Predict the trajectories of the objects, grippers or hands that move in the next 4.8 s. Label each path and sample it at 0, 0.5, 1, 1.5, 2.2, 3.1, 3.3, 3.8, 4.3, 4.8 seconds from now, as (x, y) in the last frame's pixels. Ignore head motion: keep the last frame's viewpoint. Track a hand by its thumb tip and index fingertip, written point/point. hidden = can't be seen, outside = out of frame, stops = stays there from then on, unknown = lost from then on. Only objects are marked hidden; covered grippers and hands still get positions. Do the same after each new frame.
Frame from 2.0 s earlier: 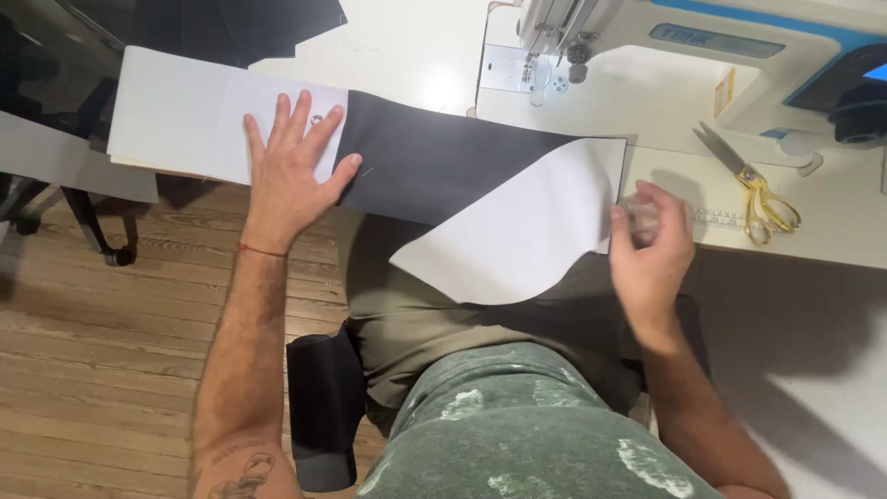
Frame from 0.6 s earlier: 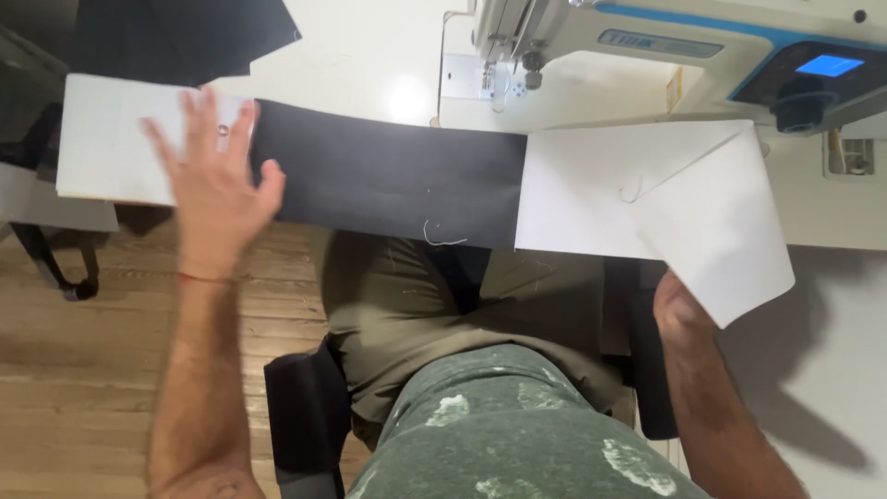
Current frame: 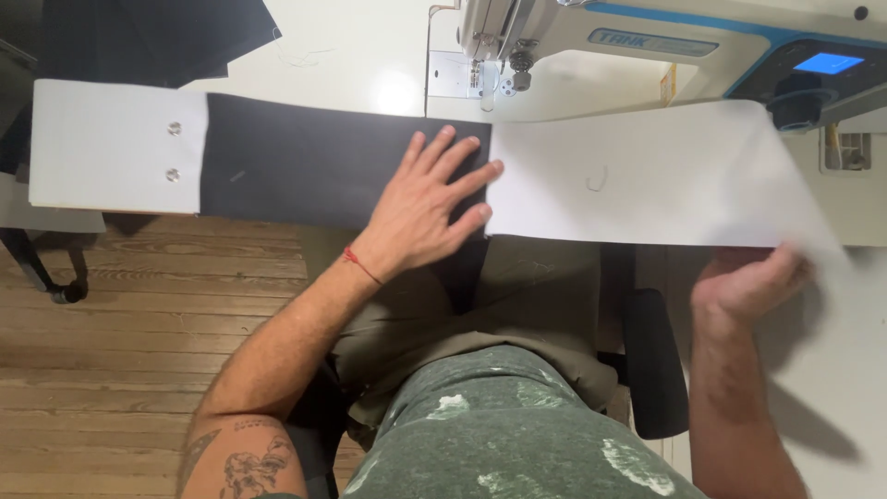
black and white fabric strip with snaps: (402, 169) (393, 161) (400, 138) (402, 123) (402, 124) (396, 124) (398, 121) (400, 115) (399, 109) (402, 97)
left hand: (489, 210)/(500, 168) (466, 193)/(477, 141) (476, 177)/(471, 108) (475, 163)/(472, 95) (479, 170)/(450, 78) (479, 170)/(445, 71) (478, 170)/(446, 72) (479, 164)/(450, 70) (480, 153)/(447, 55) (480, 146)/(447, 44)
right hand: (798, 236)/(794, 214) (621, 225)/(618, 207) (487, 168)/(485, 112) (487, 153)/(485, 97) (540, 152)/(574, 99) (681, 160)/(715, 134) (678, 150)/(747, 120) (479, 170)/(515, 108) (490, 155)/(521, 93) (496, 139)/(524, 83)

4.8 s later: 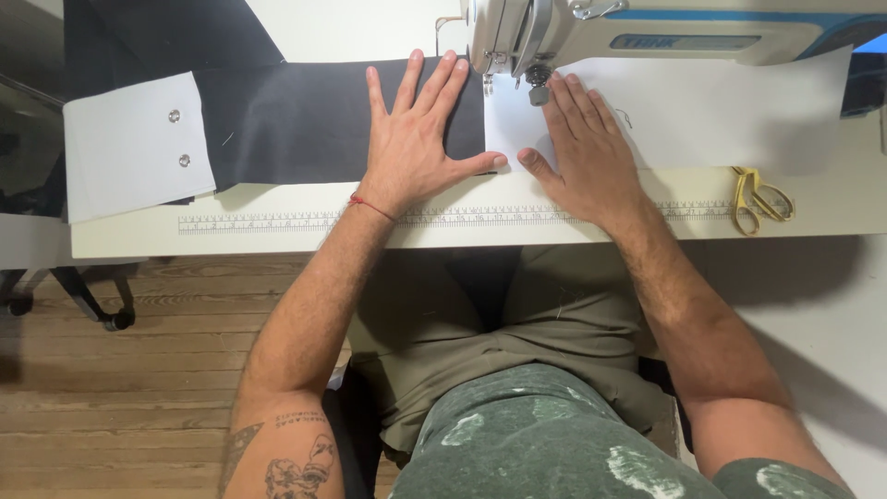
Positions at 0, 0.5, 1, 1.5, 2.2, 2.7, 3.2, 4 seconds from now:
black and white fabric strip with snaps: (420, 119) (420, 106) (422, 93) (420, 91) (419, 92) (420, 80) (419, 70) (421, 54)
left hand: (505, 162)/(462, 59) (499, 156)/(466, 52) (503, 147)/(469, 37) (503, 145)/(467, 36) (500, 163)/(465, 38) (446, 120)/(444, 56) (445, 110)/(443, 43) (447, 91)/(444, 26)
right hand: (521, 153)/(546, 90) (522, 138)/(555, 79) (776, 174)/(810, 131) (743, 167)/(755, 136) (520, 182)/(546, 110) (526, 157)/(553, 94) (532, 152)/(560, 81) (715, 182)/(766, 137)

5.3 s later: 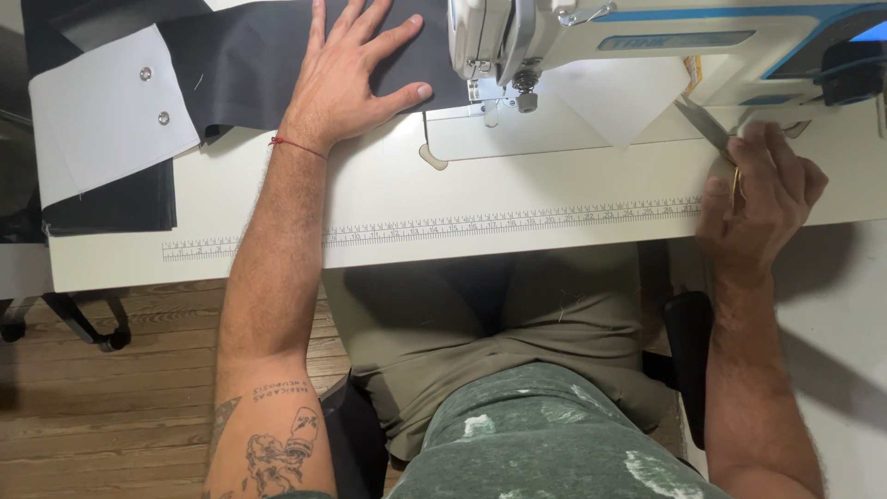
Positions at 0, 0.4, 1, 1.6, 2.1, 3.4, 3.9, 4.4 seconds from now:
black and white fabric strip with snaps: (399, 53) (397, 51) (398, 50) (393, 49) (365, 71) (354, 118) (353, 134) (356, 140)
gold-handled scissors: (729, 150) (729, 150) (729, 150) (738, 158) (736, 173) (466, 222) (455, 196) (447, 198)
left hand: (428, 88)/(420, 21) (426, 79)/(417, 15) (427, 80)/(416, 12) (425, 77)/(407, 12) (410, 81)/(376, 20) (416, 131)/(332, 110) (412, 143)/(328, 129) (409, 142)/(327, 130)
right hand: (719, 176)/(729, 144) (716, 181)/(740, 146) (725, 173)/(722, 163) (738, 195)/(749, 183) (743, 219)/(762, 194) (476, 176)/(472, 229) (470, 160)/(467, 216) (461, 161)/(459, 218)

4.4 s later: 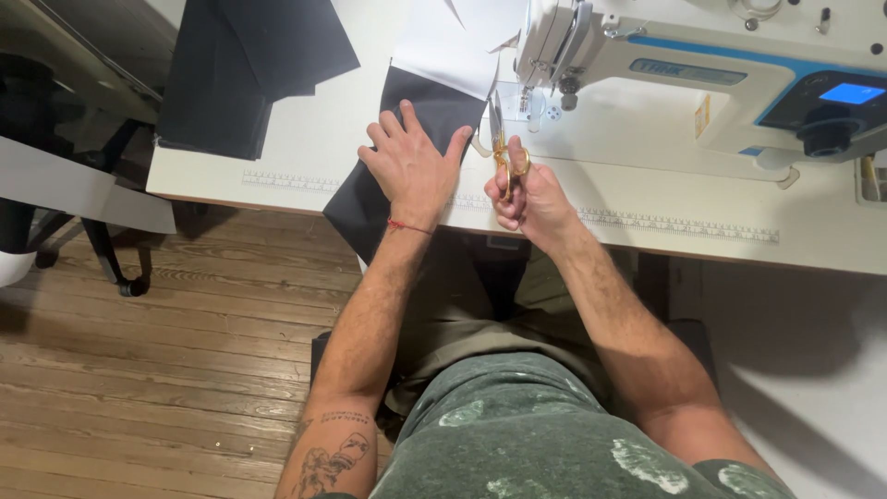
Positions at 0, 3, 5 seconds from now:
black and white fabric strip with snaps: (427, 118) outside outside
gold-handled scissors: (500, 152) (640, 276) hidden
left hand: (470, 126)/(405, 107) outside outside

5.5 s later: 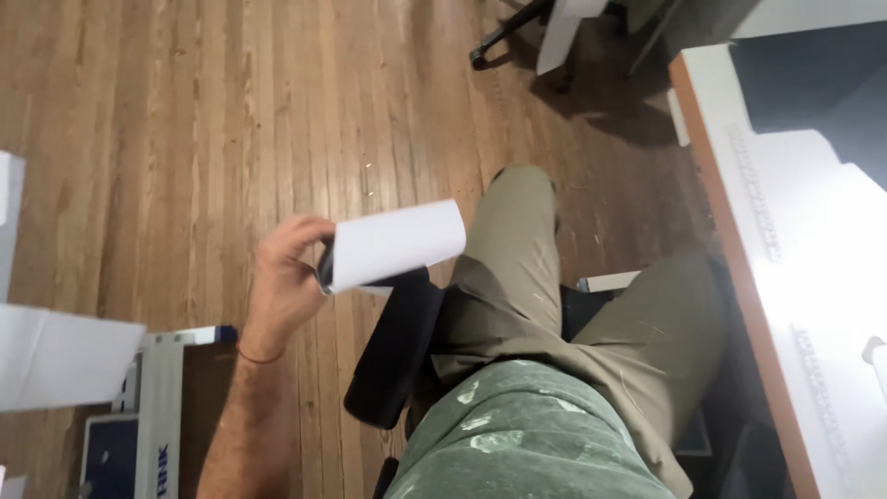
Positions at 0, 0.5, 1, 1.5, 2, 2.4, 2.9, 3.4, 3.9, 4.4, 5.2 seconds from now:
black and white fabric strip with snaps: (392, 245) (128, 337) (98, 365) outside outside outside stops
black fabric panel: (818, 83) (818, 83) (818, 83) (818, 83) (818, 83) (818, 83) (818, 83) (818, 83) (818, 83) (818, 83) outside
left hand: (343, 256)/(350, 237) (201, 250)/(220, 276) (177, 357)/(63, 347) outside outside outside outside (133, 346)/(139, 337) (764, 132)/(748, 150) (786, 164)/(803, 150) (819, 214)/(864, 176)

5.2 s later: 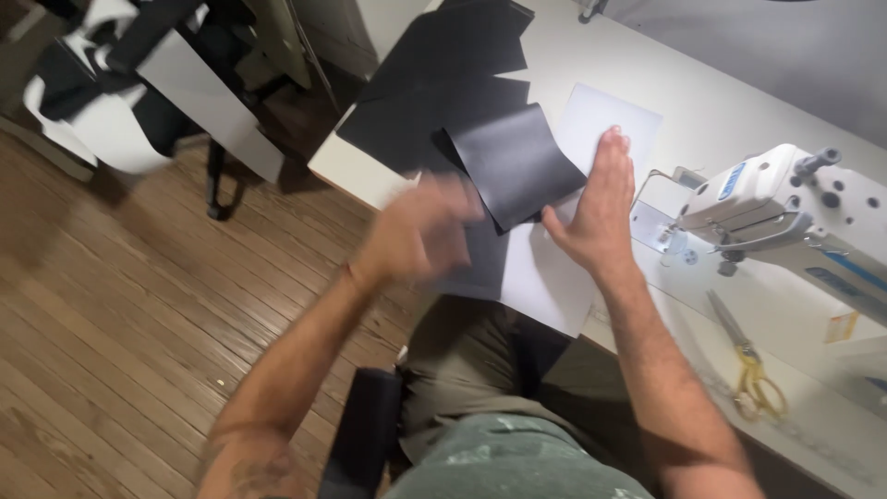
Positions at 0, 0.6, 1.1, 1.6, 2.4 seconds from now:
white fabric panel: (582, 215) (555, 230) (555, 230) (555, 230) hidden
black fabric panel: (492, 166) (528, 89) (510, 93) (455, 114) hidden
black fabric panel: (471, 263) (466, 221) (466, 221) (466, 221) hidden
left hand: (469, 235)/(468, 184) (482, 93)/(461, 107) (382, 54)/(363, 29) (484, 100)/(485, 50) outside
right hand: (548, 208)/(577, 148) (611, 154)/(603, 154) (622, 102)/(628, 93) (456, 311)/(449, 305) unknown

